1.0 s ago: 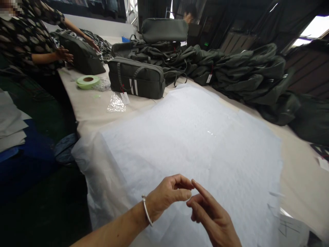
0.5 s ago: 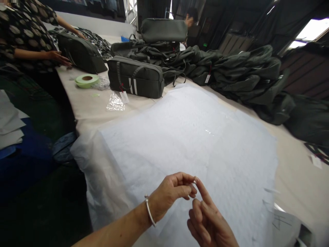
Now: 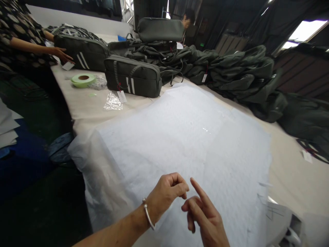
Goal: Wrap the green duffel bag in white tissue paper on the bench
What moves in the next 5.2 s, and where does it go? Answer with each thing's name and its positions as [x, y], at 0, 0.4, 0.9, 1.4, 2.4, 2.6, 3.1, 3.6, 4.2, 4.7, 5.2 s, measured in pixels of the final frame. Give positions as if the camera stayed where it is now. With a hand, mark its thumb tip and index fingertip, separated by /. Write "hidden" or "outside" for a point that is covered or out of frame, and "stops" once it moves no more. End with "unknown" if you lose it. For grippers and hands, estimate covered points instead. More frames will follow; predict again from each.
white tissue paper sheet: [172, 170] [172, 170] [172, 170] [172, 170] [172, 170] [172, 170] [175, 157] [177, 156] [180, 146] [175, 147] [179, 157]
strip of clear tape: [186, 196] [181, 194] [176, 179] [177, 176] [170, 166] [178, 161] [185, 155] [186, 156] [186, 156] hidden hidden
left hand: [189, 186]/[186, 191] [178, 201]/[176, 200] [172, 182]/[171, 182] [169, 182]/[169, 180] [164, 162]/[165, 162] [172, 158]/[171, 158] unknown
right hand: [193, 198]/[193, 180] [195, 202]/[182, 196] [193, 183]/[182, 174] [184, 181]/[177, 169] [173, 171]/[172, 174] [181, 164]/[180, 169] [187, 158]/[189, 160] [197, 153]/[200, 159] [190, 139]/[196, 134] [171, 194]/[181, 176] [162, 207]/[171, 188]

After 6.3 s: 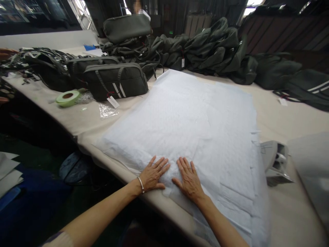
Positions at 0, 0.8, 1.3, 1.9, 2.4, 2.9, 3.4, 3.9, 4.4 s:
strip of clear tape: hidden [288, 178] [246, 188] [186, 203] [167, 192] [168, 197] [168, 199] [162, 196] [167, 197]
left hand: [167, 189]/[171, 165] [164, 171]/[169, 165] [161, 177]/[167, 169] [166, 186]/[168, 170] [165, 183]/[168, 169] [165, 199]/[166, 192] [164, 200]/[167, 199] [157, 190]/[161, 189] [166, 194]/[165, 196]
right hand: [174, 179]/[178, 161] [294, 171]/[291, 175] unknown

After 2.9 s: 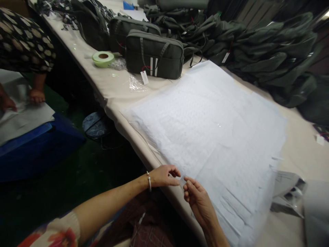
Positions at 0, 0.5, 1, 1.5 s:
strip of clear tape: [182, 180] [182, 182] [176, 178] [179, 180]
left hand: [179, 181]/[180, 176] [178, 182]/[180, 182] [171, 171]/[173, 171] [178, 177]/[177, 178]
right hand: [188, 181]/[185, 179] [186, 183]/[183, 181] [182, 187]/[180, 188] [181, 183]/[179, 185]

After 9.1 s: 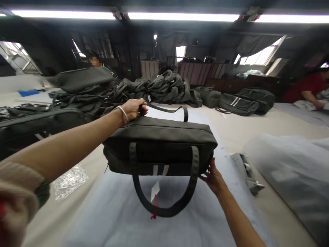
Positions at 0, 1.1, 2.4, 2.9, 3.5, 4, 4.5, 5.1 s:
green duffel bag with white stripes: [160, 148] [171, 142] [171, 146] [170, 147] [175, 173] [174, 188] [175, 196] [178, 193]
white tissue paper sheet: [162, 189] [162, 189] [174, 198] [167, 202] outside outside outside [111, 133]
left hand: [142, 100]/[144, 102] [147, 145]/[150, 139] outside outside outside outside outside [152, 209]/[154, 211]
right hand: [212, 158]/[204, 156] [207, 162]/[211, 158] [170, 158]/[169, 152] [173, 157]/[173, 154] [179, 186]/[179, 188] [178, 207]/[179, 208] [180, 217]/[175, 217] [206, 208]/[196, 205]

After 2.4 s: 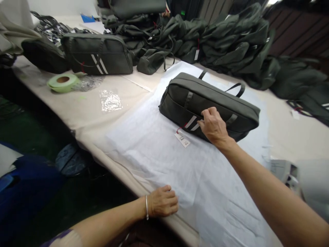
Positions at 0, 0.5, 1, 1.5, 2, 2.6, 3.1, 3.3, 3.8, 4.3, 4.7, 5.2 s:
green duffel bag with white stripes: [208, 110] [205, 112] [201, 135] [194, 146] [193, 152] [203, 150] [192, 145] [191, 140] [201, 124] [186, 118] [180, 147] [181, 154]
white tissue paper sheet: [188, 154] [181, 153] [159, 186] [149, 198] [155, 190] outside stops
left hand: [177, 206]/[173, 207] [176, 211]/[169, 213] outside outside [148, 231]/[153, 230] [171, 147]/[173, 150] [191, 103]/[194, 100] [195, 96]/[198, 93] [193, 86]/[201, 73] unknown
right hand: [200, 121]/[202, 116] [202, 123]/[204, 121] [199, 148]/[198, 150] [191, 162]/[190, 163] [191, 168]/[185, 166] [229, 179]/[218, 170] [231, 126]/[238, 120] [231, 112]/[233, 110] [241, 81]/[235, 93] [264, 86]/[269, 54] [269, 74]/[272, 84] [250, 89]/[255, 75]

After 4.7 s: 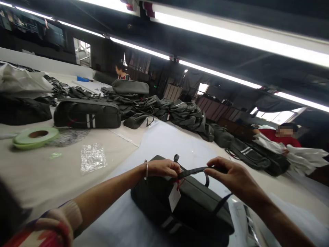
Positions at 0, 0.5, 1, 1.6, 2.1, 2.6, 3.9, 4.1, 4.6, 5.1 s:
green duffel bag with white stripes: [182, 204] [183, 211] [180, 193] [180, 192] [184, 199] [182, 208] [183, 203] [181, 207] stops
left hand: [177, 179]/[179, 180] [180, 175]/[180, 176] [180, 163]/[177, 160] [177, 158]/[178, 160] [182, 162]/[182, 151] [187, 194]/[188, 185] [175, 244]/[183, 229] outside/[184, 240] [166, 228]/[164, 211] [146, 212]/[150, 200]
right hand: [205, 169]/[208, 168] [202, 172]/[202, 162] [197, 183]/[202, 174] [199, 171]/[195, 176] [200, 199]/[202, 206] [208, 212]/[204, 210] [192, 173]/[193, 163] [177, 180]/[178, 172] stops

